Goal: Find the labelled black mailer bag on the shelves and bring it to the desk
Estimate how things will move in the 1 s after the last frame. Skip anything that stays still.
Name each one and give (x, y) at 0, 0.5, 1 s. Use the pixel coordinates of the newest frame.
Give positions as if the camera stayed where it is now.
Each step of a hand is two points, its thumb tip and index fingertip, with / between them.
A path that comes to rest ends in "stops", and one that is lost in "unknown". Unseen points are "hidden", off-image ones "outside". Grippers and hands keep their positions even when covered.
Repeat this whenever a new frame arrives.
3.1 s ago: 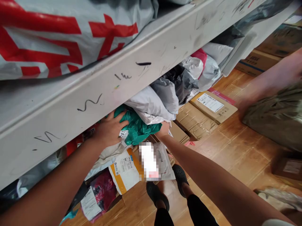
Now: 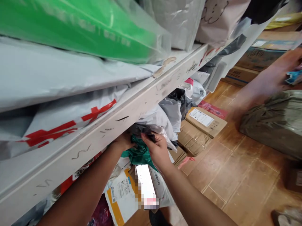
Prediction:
black mailer bag with label: (142, 131) (141, 142) (139, 152)
puffy white mailer bag: (158, 121) (158, 121) (152, 127)
right hand: (141, 134)/(140, 142) (149, 176)/(147, 167) (157, 137)/(163, 138)

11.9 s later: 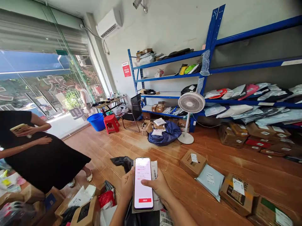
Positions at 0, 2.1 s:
black mailer bag with label: (134, 201) (105, 105)
small flat white parcel: (155, 179) (102, 103)
left hand: (134, 167)/(141, 173) (98, 101)/(99, 104)

